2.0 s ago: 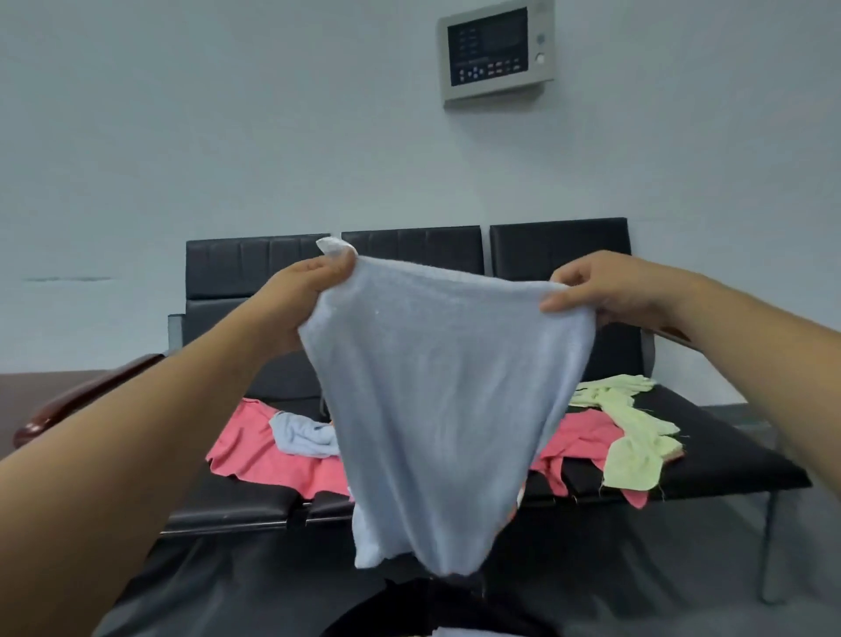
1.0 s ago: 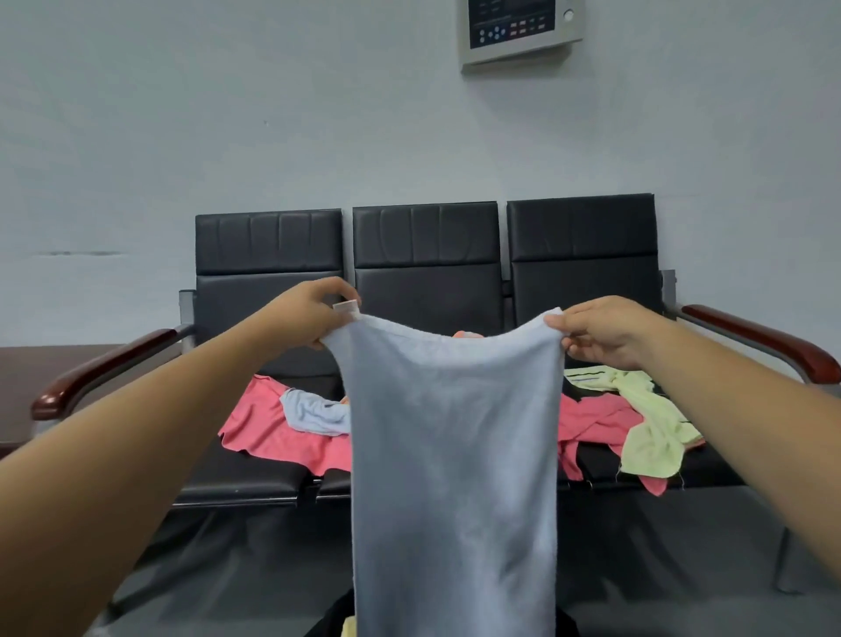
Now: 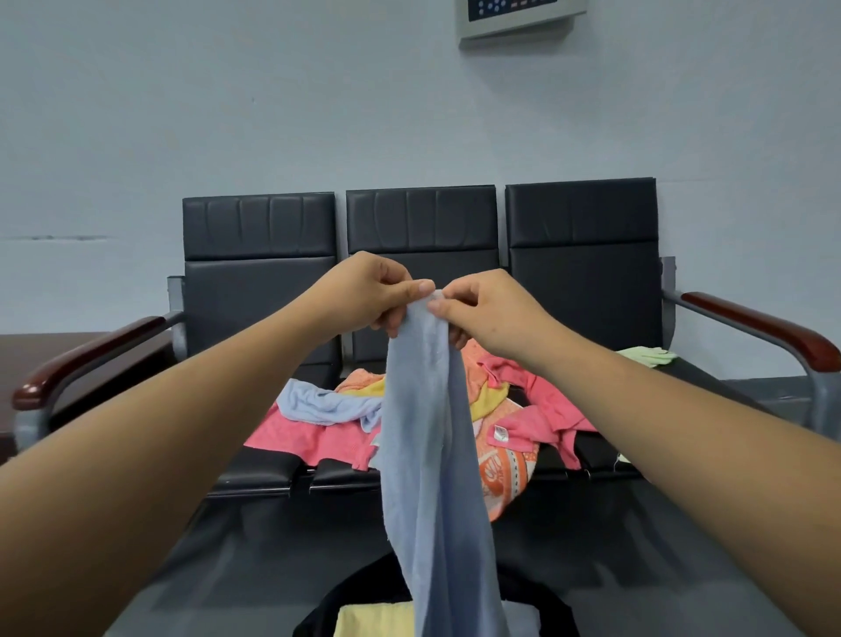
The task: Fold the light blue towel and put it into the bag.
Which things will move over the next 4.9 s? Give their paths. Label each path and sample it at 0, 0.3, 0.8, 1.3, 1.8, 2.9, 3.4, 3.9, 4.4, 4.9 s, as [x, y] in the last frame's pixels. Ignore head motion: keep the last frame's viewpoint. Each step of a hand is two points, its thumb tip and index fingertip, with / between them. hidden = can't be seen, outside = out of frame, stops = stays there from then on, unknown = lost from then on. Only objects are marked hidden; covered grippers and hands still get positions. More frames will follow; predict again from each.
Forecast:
light blue towel: [436, 473] [458, 440] [434, 449] [433, 448] [443, 488] [420, 463] [428, 478] [428, 473] [434, 464] [433, 474]
left hand: [436, 282]/[407, 311] [401, 344]/[397, 355] [392, 277]/[392, 277] [403, 367]/[408, 366] [430, 409]/[452, 407] [407, 392]/[423, 392] [404, 421]/[399, 435] [394, 398]/[379, 419] [388, 406]/[391, 404] [390, 405]/[391, 401]
right hand: [432, 303]/[442, 322] [477, 270]/[487, 296] [493, 290]/[485, 281] [464, 290]/[444, 291] [482, 375]/[473, 376] [445, 413]/[431, 414] [462, 422]/[457, 420] [470, 407]/[464, 401] [475, 401]/[471, 398] [473, 404]/[471, 398]

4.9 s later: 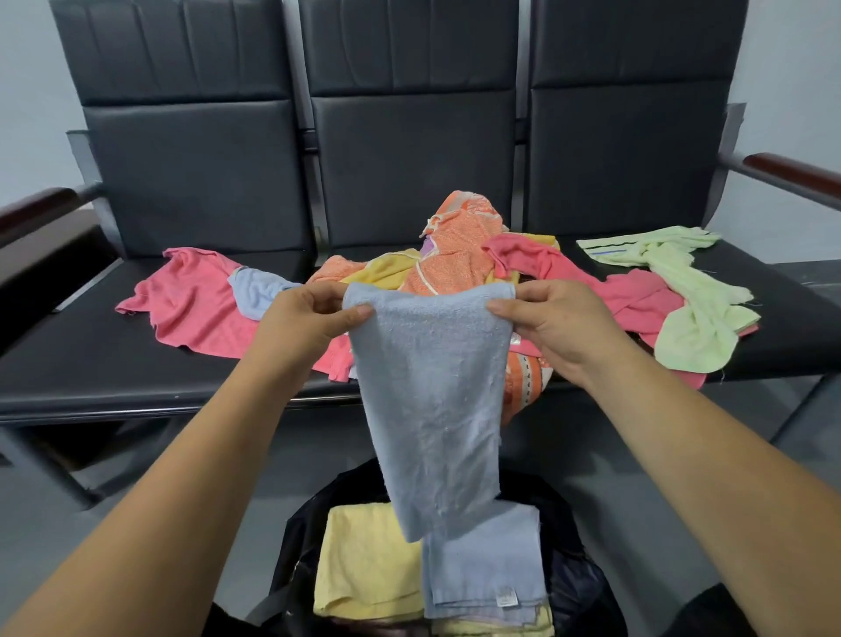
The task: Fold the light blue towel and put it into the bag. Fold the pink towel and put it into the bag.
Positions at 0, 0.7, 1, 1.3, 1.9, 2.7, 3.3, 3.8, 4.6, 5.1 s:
light blue towel: [431, 401] [437, 360] [444, 424] [447, 393] [438, 438] [440, 409] [420, 423] [390, 419] [369, 558] [373, 558]
left hand: [369, 310]/[370, 304] [387, 316]/[377, 240] [395, 312]/[394, 315] [387, 343]/[387, 341] [392, 349]/[398, 330] [398, 350]/[397, 317] [381, 322]/[374, 332] [347, 384]/[342, 384] [326, 506]/[323, 502] [327, 474]/[329, 483]
right hand: [488, 306]/[484, 298] [479, 327]/[497, 235] [475, 326]/[469, 319] [468, 328]/[465, 320] [471, 353]/[462, 317] [476, 348]/[468, 325] [461, 330]/[456, 332] [428, 381]/[436, 378] [411, 517]/[418, 514] [418, 484]/[420, 482]

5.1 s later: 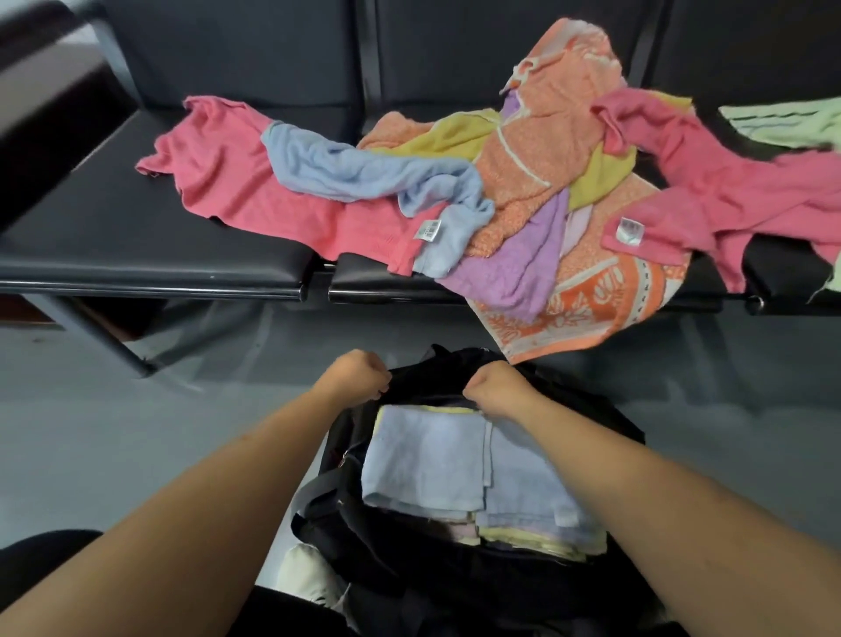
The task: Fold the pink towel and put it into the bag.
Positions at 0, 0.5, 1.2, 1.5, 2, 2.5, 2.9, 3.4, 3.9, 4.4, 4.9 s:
pink towel: [265, 193] [265, 193] [267, 124] [230, 143] [313, 208] [387, 238] [362, 281] [486, 348] [512, 327] [569, 388] [623, 376]
left hand: [380, 377]/[382, 387] [434, 238]/[431, 239] [418, 197]/[399, 207] [431, 232]/[420, 248] [335, 203]/[335, 207] [438, 199]/[456, 225] [375, 241]/[385, 247] [474, 247]/[459, 258] [432, 182]/[460, 171] [461, 225]/[474, 259] [434, 183]/[434, 209]
right hand: [480, 398]/[485, 398] [558, 259]/[553, 270] [466, 173]/[448, 225] [432, 223]/[425, 216] [457, 259]/[457, 261] [440, 204]/[431, 211] [424, 292]/[426, 288] [461, 213]/[449, 209] [508, 227]/[484, 227] [548, 177]/[532, 187] [585, 215]/[570, 214]

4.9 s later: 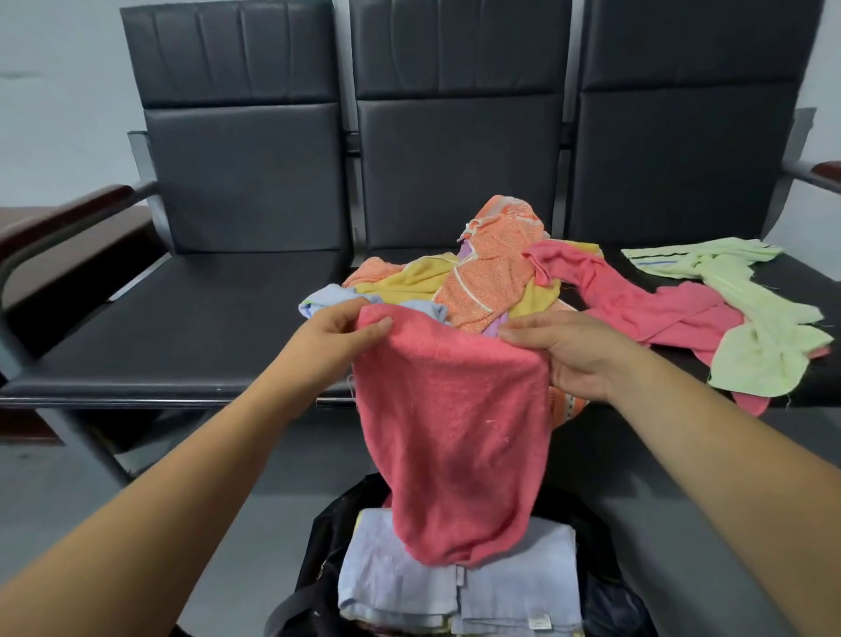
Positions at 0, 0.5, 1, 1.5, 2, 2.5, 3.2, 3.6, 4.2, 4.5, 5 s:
pink towel: [453, 433] [445, 447] [434, 430] [457, 446] [447, 471] [459, 464] [477, 369] [491, 303] [512, 396] [510, 365] [517, 386]
left hand: [392, 322]/[392, 340] [390, 364]/[343, 363] [324, 347]/[310, 354] [389, 365]/[382, 355] [433, 363]/[425, 380] [392, 401]/[380, 410] [415, 176]/[418, 178] outside/[422, 6] [511, 14]/[512, 38] [491, 346]/[490, 324] [523, 290]/[534, 276]
right hand: [498, 339]/[491, 338] [521, 334]/[519, 326] [564, 323]/[564, 316] [534, 318]/[533, 317] [432, 386]/[445, 368] [498, 361]/[499, 366] [581, 176]/[564, 167] [652, 11]/[627, 3] [525, 103]/[502, 102] [590, 70]/[576, 62] [543, 284]/[533, 290]

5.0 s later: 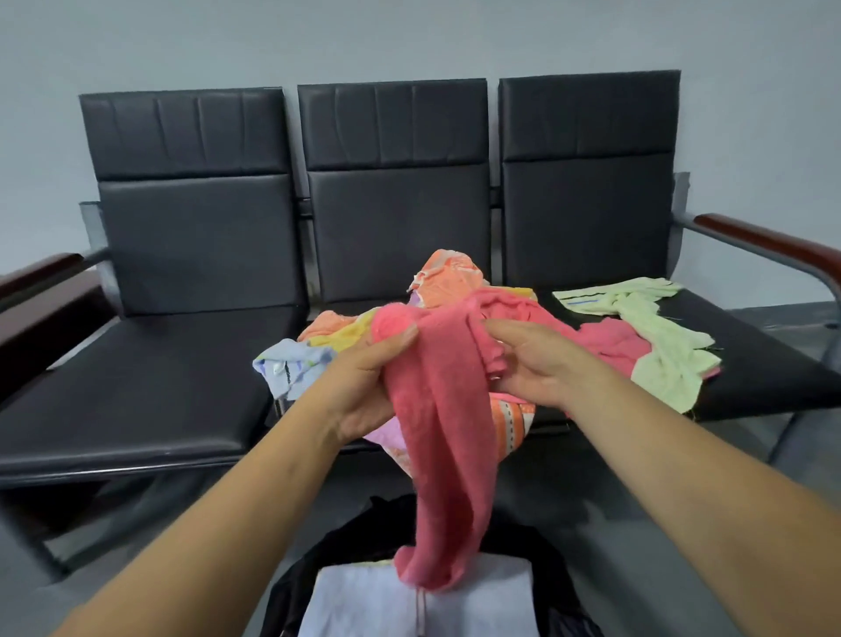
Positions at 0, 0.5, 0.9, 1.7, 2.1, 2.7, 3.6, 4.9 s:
pink towel: [444, 420] [439, 405] [447, 428] [428, 444] [437, 446] [441, 444] [442, 431] [437, 391]
left hand: [433, 338]/[448, 324] [415, 341]/[417, 302] [412, 355]/[425, 342] [374, 344]/[387, 339] [400, 387]/[405, 374] [395, 364]/[399, 357] [380, 351]/[382, 353] [384, 335]/[389, 305]
right hand: [463, 329]/[457, 335] [449, 343]/[430, 344] [463, 336]/[449, 337] [460, 371]/[457, 354] [465, 395]/[463, 384] [466, 371]/[455, 351] [467, 378]/[457, 346] [485, 318]/[486, 313]

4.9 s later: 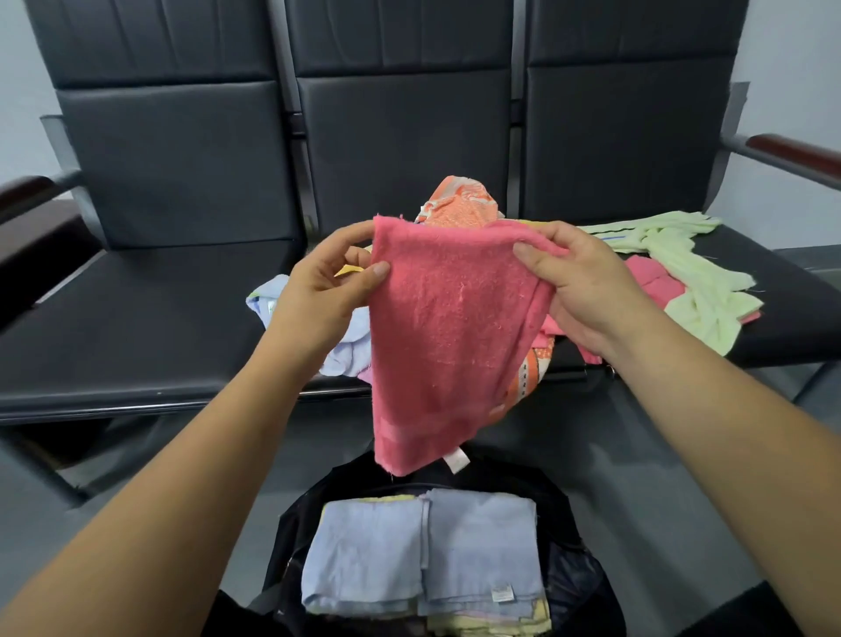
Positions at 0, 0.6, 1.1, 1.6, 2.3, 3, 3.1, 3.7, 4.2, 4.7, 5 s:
pink towel: [447, 335] [460, 383] [440, 363] [454, 382] [441, 343] [451, 336] [450, 340] [447, 347] [474, 334] [501, 438] [486, 508]
left hand: [386, 269]/[391, 233] [439, 369]/[446, 337] [407, 275]/[422, 278] [420, 322]/[428, 317] [389, 300]/[401, 275] [389, 292]/[398, 277] [398, 291]/[402, 270] [402, 301]/[407, 293] [420, 300]/[423, 289] [469, 404]/[459, 362] [452, 475]/[452, 441]
right hand: [507, 249]/[509, 243] [488, 260]/[477, 248] [474, 295]/[446, 318] [466, 323]/[454, 319] [488, 295]/[472, 287] [498, 290]/[481, 287] [502, 273]/[482, 267] [491, 294]/[477, 285] [527, 297]/[524, 290] [526, 423]/[526, 375] [516, 505]/[513, 461]

